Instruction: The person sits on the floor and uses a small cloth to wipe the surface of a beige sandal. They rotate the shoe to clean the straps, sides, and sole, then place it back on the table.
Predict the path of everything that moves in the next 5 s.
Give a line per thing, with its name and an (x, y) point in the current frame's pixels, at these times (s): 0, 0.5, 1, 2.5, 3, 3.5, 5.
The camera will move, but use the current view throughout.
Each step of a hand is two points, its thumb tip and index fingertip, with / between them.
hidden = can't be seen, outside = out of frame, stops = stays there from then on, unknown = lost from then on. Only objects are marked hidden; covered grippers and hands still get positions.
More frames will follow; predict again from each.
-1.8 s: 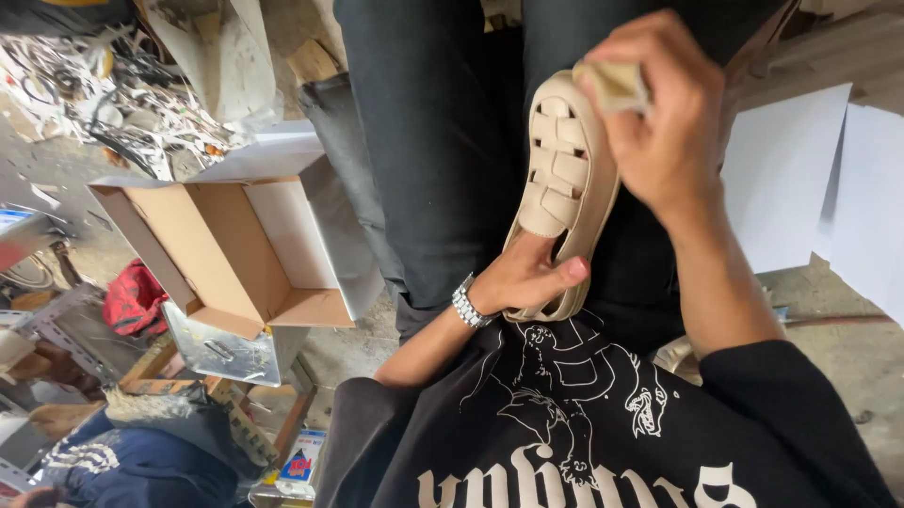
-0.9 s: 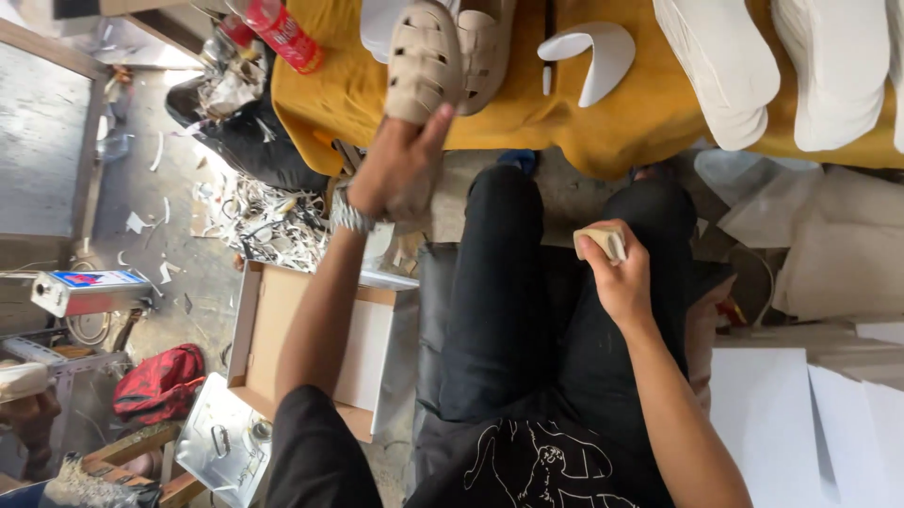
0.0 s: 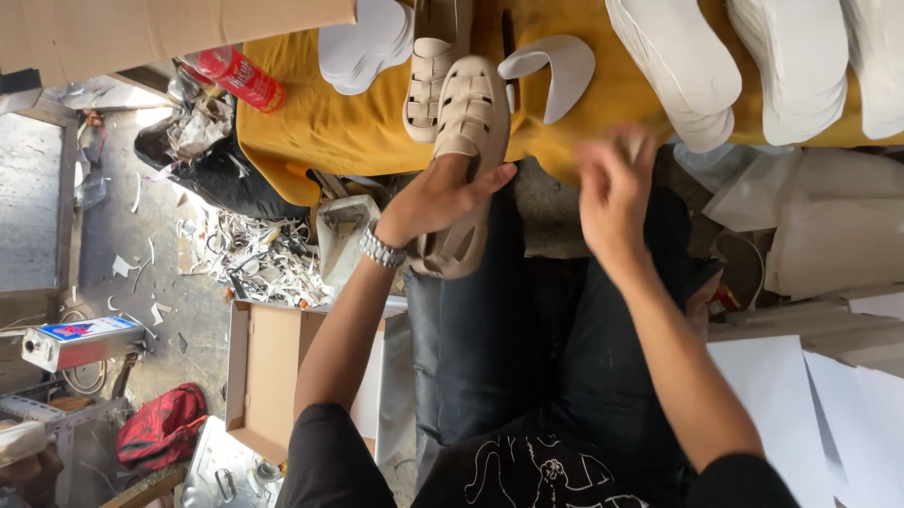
beige woven sandal: (466, 152) (502, 79) (571, 38) (530, 41) (545, 67) (565, 70) (556, 161)
beige woven sandal: (432, 68) (432, 68) (432, 68) (432, 68) (432, 68) (432, 68) (462, 357)
small folded tan cloth: (621, 145) (677, 114) (691, 113) (600, 73) (592, 76) (624, 55) (581, 290)
curved white paper insert: (562, 71) (654, 75) (691, 72) (551, 54) (549, 53) (560, 40) hidden
left hand: (513, 171)/(460, 181) (527, 97)/(541, 61) (606, 35)/(573, 67) (558, 90)/(552, 120) (540, 80)/(517, 60) (545, 86)/(532, 49) (437, 372)/(428, 274)
right hand: (593, 162)/(582, 158) (663, 94)/(672, 92) (702, 106)/(711, 99) (573, 66)/(579, 52) (573, 104)/(580, 47) (588, 71)/(609, 56) (566, 298)/(565, 270)

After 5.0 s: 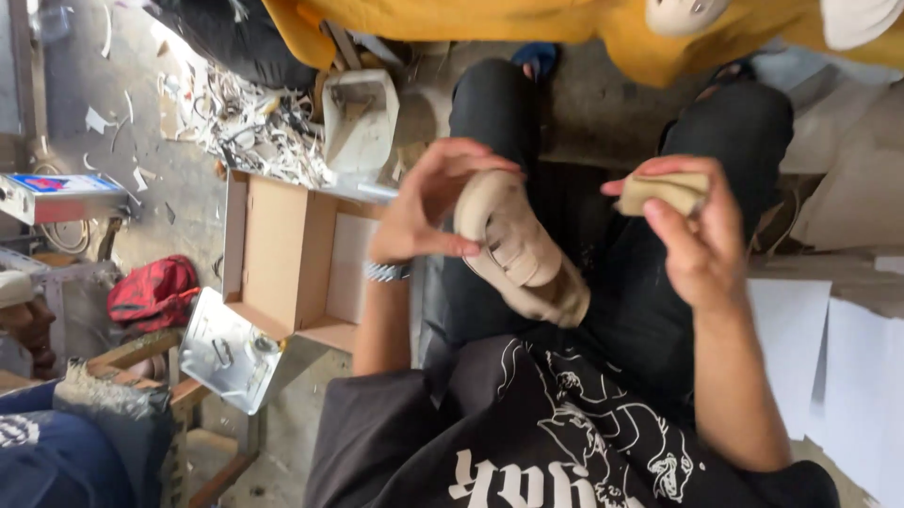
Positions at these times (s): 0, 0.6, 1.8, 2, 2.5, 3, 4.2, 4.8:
beige woven sandal: (520, 250) (568, 313) (597, 278) (605, 290) (608, 300) (603, 306) (597, 316) (598, 312)
small folded tan cloth: (664, 193) (639, 287) (666, 279) (680, 283) (677, 308) (676, 313) (663, 337) (681, 321)
left hand: (484, 264)/(489, 148) (538, 239)/(567, 231) (618, 266)/(651, 231) (626, 280)/(656, 242) (616, 297)/(647, 258) (608, 306)/(640, 265) (597, 320)/(634, 277) (593, 306)/(626, 265)
right hand: (644, 200)/(648, 168) (625, 285)/(633, 274) (630, 266)/(648, 254) (675, 297)/(660, 264) (646, 307)/(659, 284) (640, 300)/(664, 291) (615, 320)/(655, 313) (658, 304)/(682, 302)

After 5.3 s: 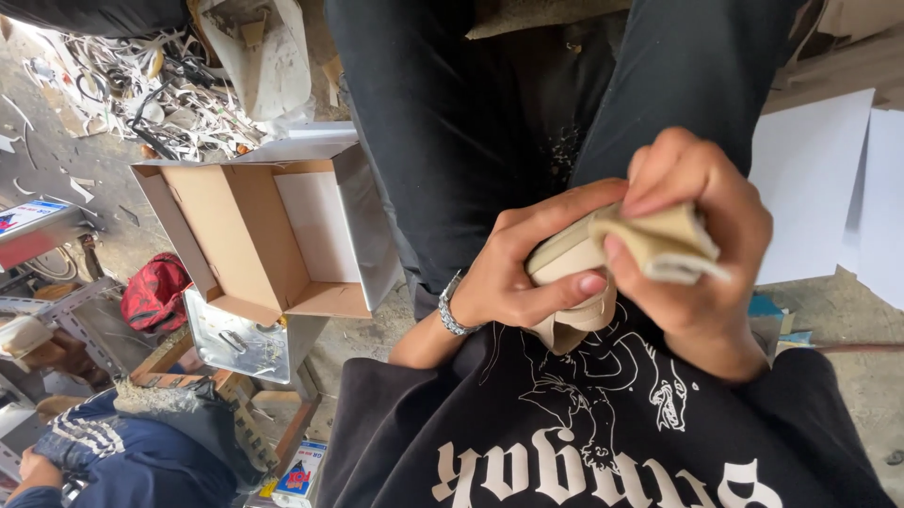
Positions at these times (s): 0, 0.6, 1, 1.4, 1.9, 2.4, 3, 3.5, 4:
beige woven sandal: (571, 275) (568, 275) (572, 272) (555, 224) (552, 225) (548, 227) (551, 231) (553, 234) (552, 301)
small folded tan cloth: (661, 243) (687, 248) (738, 228) (662, 136) (616, 155) (611, 152) (612, 160) (761, 118) (662, 209)
left hand: (603, 282)/(616, 189) (571, 283)/(602, 193) (555, 269)/(606, 185) (530, 134)/(581, 94) (531, 139)/(572, 99) (532, 143)/(567, 98) (532, 157)/(565, 107) (524, 119)/(579, 66) (547, 187)/(599, 160)
right hand: (603, 236)/(637, 221) (639, 257)/(667, 229) (703, 234)/(722, 206) (629, 139)/(659, 120) (584, 148)/(615, 143) (587, 136)/(616, 139) (582, 147)/(614, 143) (720, 118)/(754, 87) (614, 221)/(639, 192)

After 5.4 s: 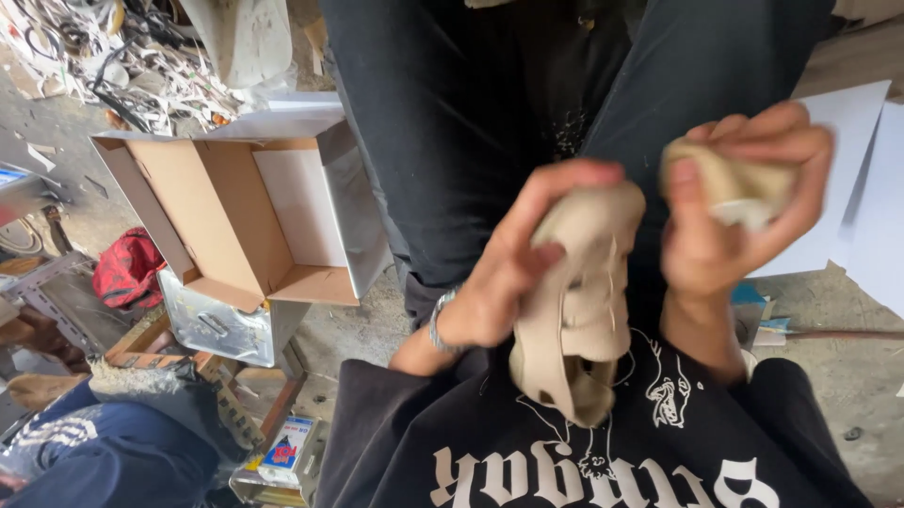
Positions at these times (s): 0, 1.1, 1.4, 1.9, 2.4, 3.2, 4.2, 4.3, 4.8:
beige woven sandal: (576, 299) (593, 290) (598, 305) (583, 279) (582, 283) (580, 275) (551, 206) (549, 222) (545, 211)
small folded tan cloth: (732, 183) (651, 262) (678, 282) (600, 313) (618, 274) (561, 389) (533, 280) (567, 213) (537, 291)
left hand: (555, 248)/(607, 174) (614, 298)/(629, 167) (630, 344)/(653, 202) (576, 321)/(602, 150) (581, 332)/(615, 179) (560, 240)/(593, 157) (543, 169)/(562, 101) (542, 169)/(575, 110) (522, 160)/(568, 108)
right hand: (691, 156)/(736, 155) (627, 234)/(621, 233) (656, 313)/(661, 240) (620, 327)/(586, 290) (632, 280)/(614, 251) (548, 375)/(556, 372) (541, 265)/(521, 262) (561, 185)/(553, 188) (538, 286)/(536, 279)

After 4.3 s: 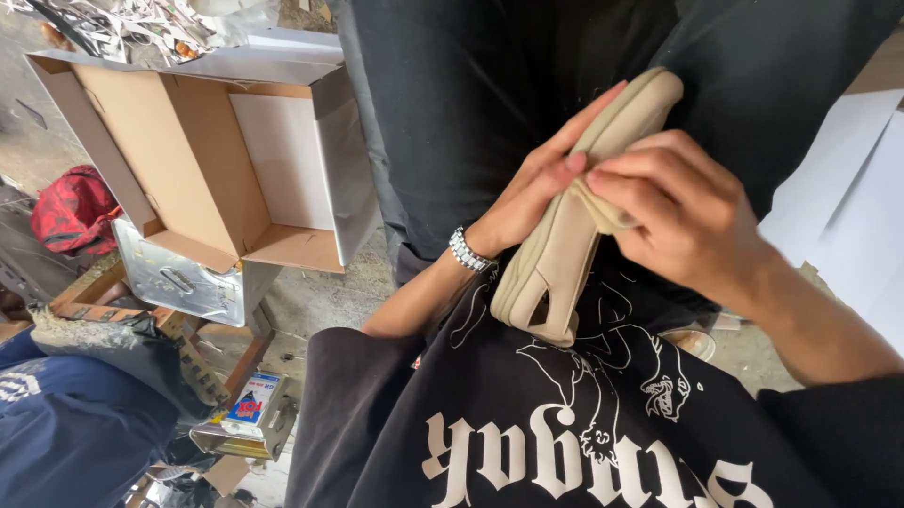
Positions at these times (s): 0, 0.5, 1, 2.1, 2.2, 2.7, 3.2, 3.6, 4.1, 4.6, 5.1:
beige woven sandal: (579, 212) (574, 199) (568, 145) (600, 127) (596, 140) (563, 135) (495, 154) (432, 196) (440, 204) (442, 197) (441, 185)
small folded tan cloth: (605, 206) (561, 285) (617, 228) (652, 210) (649, 209) (598, 237) (686, 75) (528, 232) (512, 218) (449, 178) (506, 52)
left hand: (584, 155)/(619, 91) (561, 142)/(610, 88) (524, 108)/(554, 52) (592, 116)/(580, 13) (578, 142)/(570, 53) (554, 313)/(493, 234) (410, 239)/(391, 191) (373, 145)/(359, 184) (433, 228)/(441, 156) (402, 231)/(431, 152) (378, 242)/(373, 141)
right hand: (600, 174)/(594, 177) (564, 280)/(560, 272) (590, 228)/(602, 202) (621, 209)/(634, 191) (621, 204)/(634, 189) (587, 241)/(597, 218) (653, 74)/(679, 43) (506, 236)/(515, 210) (491, 208)/(494, 194) (445, 160)/(423, 154) (486, 48)/(491, 19)

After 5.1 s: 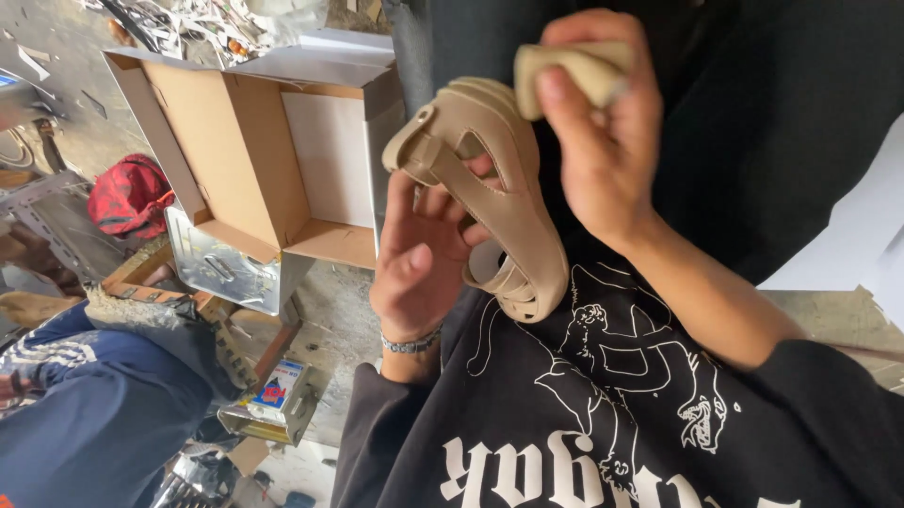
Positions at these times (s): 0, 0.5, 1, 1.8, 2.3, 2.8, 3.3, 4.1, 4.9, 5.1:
beige woven sandal: (492, 198) (541, 156) (544, 161) (594, 180) (593, 187) (601, 195) (610, 199) (689, 249) (719, 222) (733, 244)
small folded tan cloth: (569, 76) (617, 176) (586, 97) (753, 30) (616, 226) (605, 242) (832, 185) outside (779, 334) (879, 340)
left hand: (429, 250)/(428, 153) (570, 186)/(541, 103) (587, 181)/(568, 91) (620, 214)/(623, 120) (597, 228)/(615, 164) (597, 239)/(617, 166) (601, 242)/(613, 134) (723, 321)/(713, 250) (752, 286)/(703, 309) (770, 323)/(794, 266)
right hand: (551, 73)/(556, 43) (587, 174)/(597, 152) (570, 72)/(572, 61) (728, 3)/outside (599, 204)/(602, 186) (602, 212)/(594, 209) (787, 174)/(812, 146) outside (742, 278)/(783, 280) (852, 289)/(894, 275)

